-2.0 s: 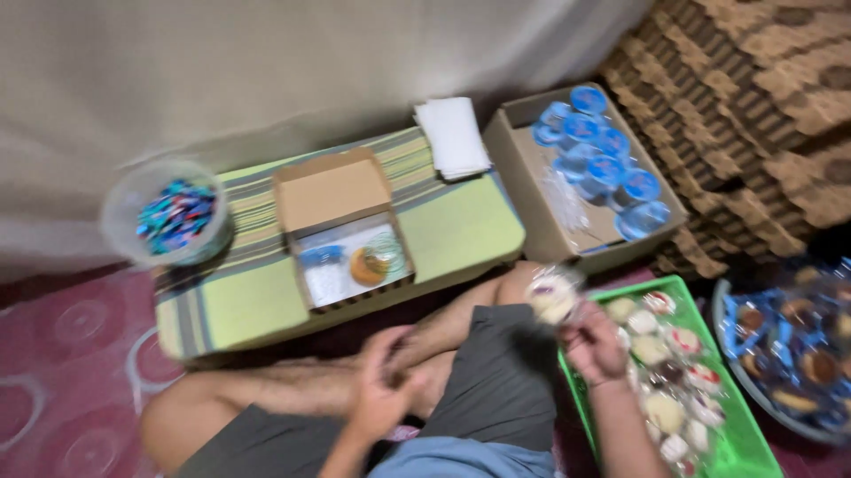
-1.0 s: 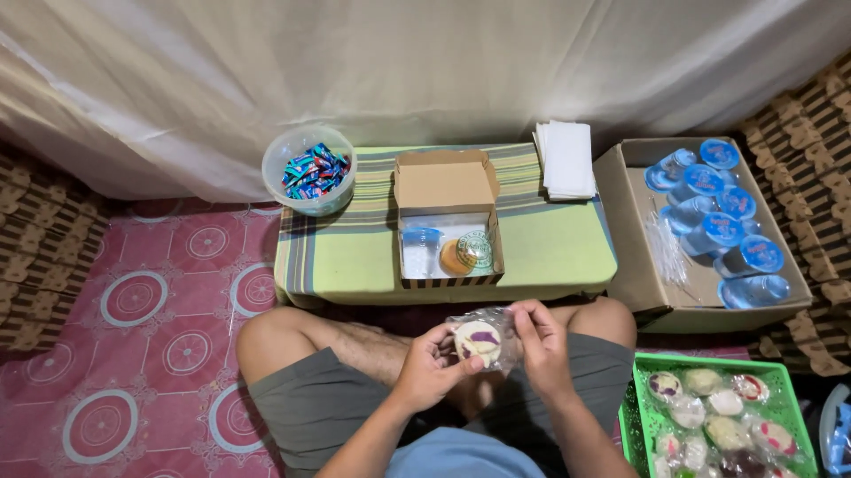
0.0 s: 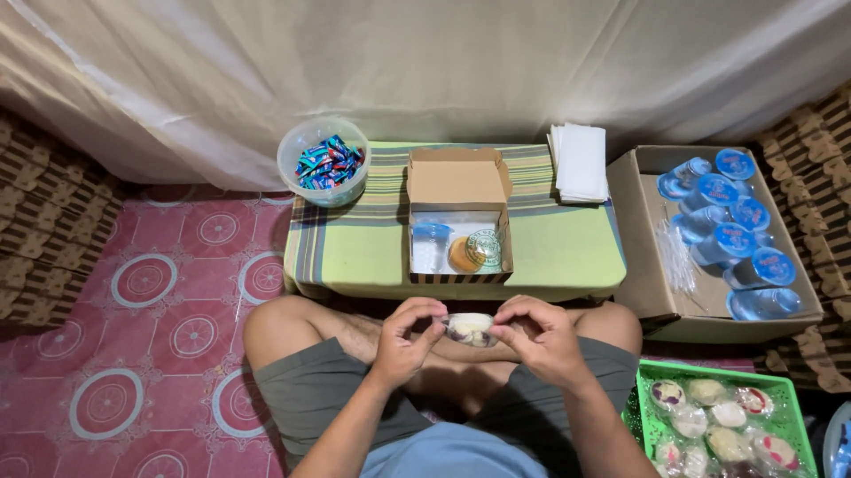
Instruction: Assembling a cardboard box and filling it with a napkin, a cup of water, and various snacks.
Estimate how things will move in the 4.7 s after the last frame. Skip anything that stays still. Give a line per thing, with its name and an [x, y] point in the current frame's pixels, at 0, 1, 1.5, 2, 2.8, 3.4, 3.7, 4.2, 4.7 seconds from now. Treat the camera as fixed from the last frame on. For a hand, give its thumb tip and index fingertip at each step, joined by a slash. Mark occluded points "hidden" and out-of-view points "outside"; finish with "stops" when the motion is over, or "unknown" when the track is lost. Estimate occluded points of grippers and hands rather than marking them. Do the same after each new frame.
plastic-wrapped white and purple cake: [471, 328] [463, 325] [465, 334] [461, 336] [465, 319] [454, 304] [447, 296] [461, 306] [465, 316]
left hand: [448, 326]/[447, 313] [408, 303]/[409, 297] [436, 324]/[437, 317] [445, 326]/[446, 302] [450, 328]/[447, 302] [439, 316]/[437, 289] [434, 310]/[431, 277] [448, 321]/[444, 290] [432, 302]/[421, 277]
right hand: [490, 331]/[496, 324] [483, 315]/[468, 306] [485, 325]/[471, 320] [484, 323]/[478, 318] [498, 309]/[493, 307] [503, 314]/[498, 313] [502, 311]/[498, 293] [500, 305]/[497, 305] [492, 314]/[492, 312]

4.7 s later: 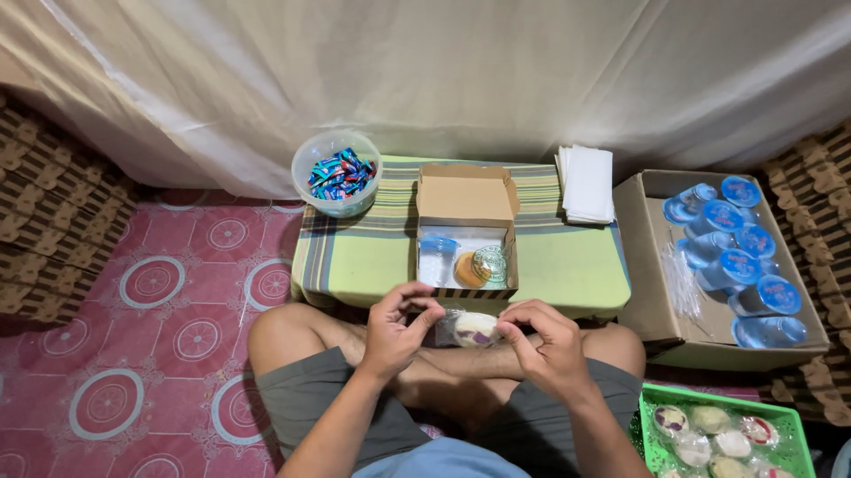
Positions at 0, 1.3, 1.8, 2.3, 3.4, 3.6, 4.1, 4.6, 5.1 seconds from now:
plastic-wrapped white and purple cake: [475, 329] [463, 321] [485, 353] [486, 349] [486, 341] [494, 339] [479, 362] [473, 351] [464, 341]
left hand: [442, 314]/[432, 289] [435, 316]/[423, 296] [455, 345]/[453, 315] [433, 314]/[424, 288] [453, 338]/[459, 326] [445, 339]/[436, 283] [476, 374]/[481, 341] [466, 345]/[465, 326] [454, 321]/[454, 316]
right hand: [501, 329]/[502, 327] [486, 347]/[489, 344] [507, 337]/[506, 331] [524, 335]/[519, 331] [508, 331]/[506, 328] [526, 322]/[518, 324] [498, 335]/[496, 335] [488, 333]/[484, 329] [477, 360]/[478, 323]

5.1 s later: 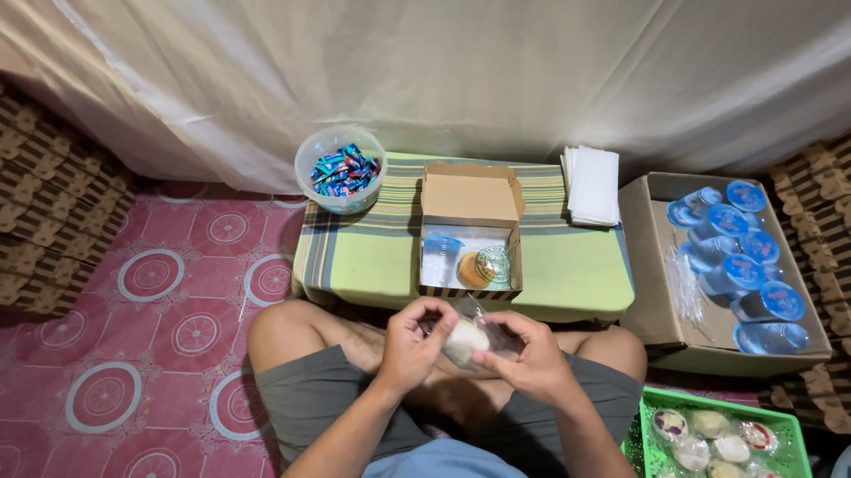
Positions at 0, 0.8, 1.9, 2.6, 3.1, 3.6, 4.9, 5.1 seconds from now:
plastic-wrapped white and purple cake: [465, 341] [460, 364] [492, 235] [495, 244] [490, 240] [487, 244] [488, 234] [488, 234]
left hand: [456, 321]/[456, 316] [474, 341]/[484, 333] [472, 217]/[469, 220] [469, 220]/[466, 211] [476, 242]/[476, 222] [476, 238]/[480, 220] [470, 222]/[472, 220] [472, 223]/[471, 221]
right hand: [478, 361]/[480, 324] [483, 357]/[471, 331] [522, 212]/[527, 206] [528, 217]/[525, 214] [500, 257]/[513, 216] [499, 263]/[506, 231] [492, 259]/[512, 221] [493, 257]/[516, 227]

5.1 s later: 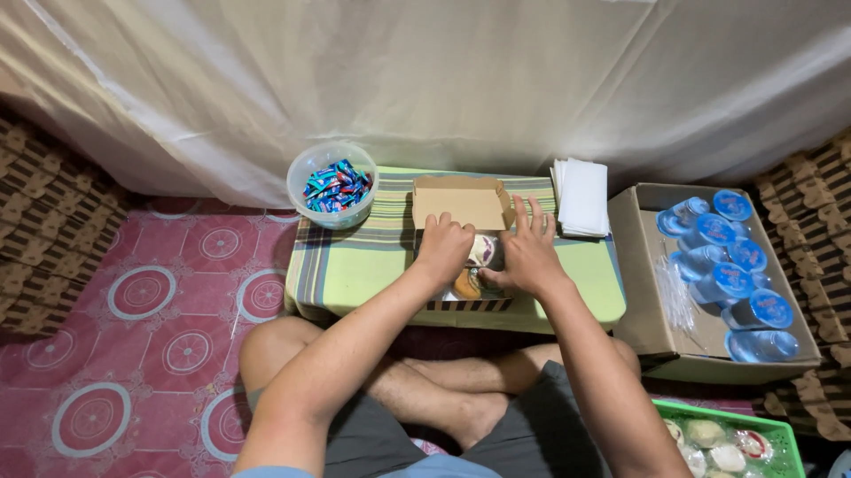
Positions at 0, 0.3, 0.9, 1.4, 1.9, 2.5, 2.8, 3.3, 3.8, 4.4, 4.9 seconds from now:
small blue wrapped candy: hidden hidden hidden hidden hidden hidden hidden hidden hidden [468, 304] [468, 331]
left hand: [464, 239]/[463, 237] [466, 262]/[471, 234] [478, 258]/[483, 238] [486, 251]/[491, 235] [474, 262]/[477, 243] [474, 293]/[475, 241] [469, 308]/[477, 265] [321, 200]/[322, 181] [312, 198]/[317, 183] [441, 324]/[459, 299] [462, 342]/[462, 330]
right hand: [485, 273]/[507, 243] [488, 269]/[503, 258] [482, 292]/[491, 284] [481, 297]/[484, 291] [489, 262]/[497, 242] [486, 295]/[491, 259] [492, 302]/[504, 283] [568, 296]/[577, 293] [573, 301]/[583, 294] [475, 318]/[474, 303] [482, 342]/[481, 333]

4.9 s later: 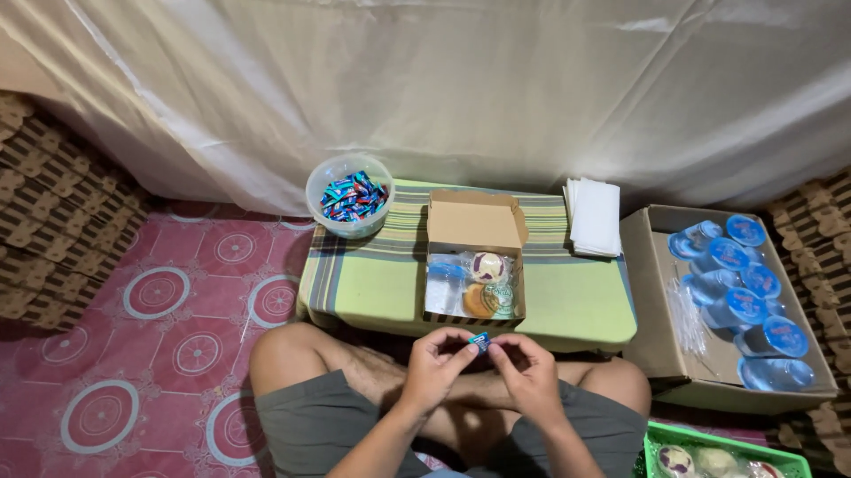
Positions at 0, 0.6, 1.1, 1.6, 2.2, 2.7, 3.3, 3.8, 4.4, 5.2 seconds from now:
small blue wrapped candy: [479, 341] [491, 336] [490, 332] [498, 299] [493, 281] [495, 291] [495, 291] [495, 291] hidden hidden
left hand: [472, 352]/[473, 340] [483, 342]/[481, 337] [477, 333]/[481, 320] [487, 301]/[493, 290] [482, 288]/[481, 281] [467, 258]/[474, 255] [447, 216]/[436, 217] [441, 244]/[434, 230] [433, 318]/[441, 241] [470, 322]/[459, 288]
right hand: [493, 352]/[492, 343] [495, 348]/[495, 338] [497, 343]/[494, 332] [507, 304]/[506, 293] [504, 290]/[502, 283] [517, 274]/[518, 268] [515, 220]/[522, 218] [529, 244]/[529, 227] [551, 287]/[538, 257] [505, 327]/[515, 298]

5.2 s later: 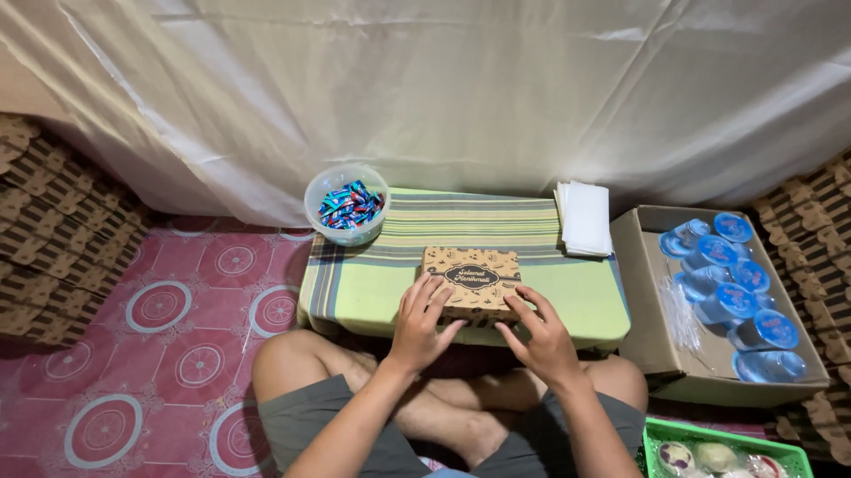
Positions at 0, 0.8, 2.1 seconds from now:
brown patterned cardboard snack box: [471, 284] [477, 287] [462, 299]
left hand: [464, 321]/[452, 288] [484, 287]/[464, 246] [432, 287]/[415, 263]
right hand: [498, 324]/[506, 295] [509, 297]/[522, 271] [504, 298]/[516, 265]

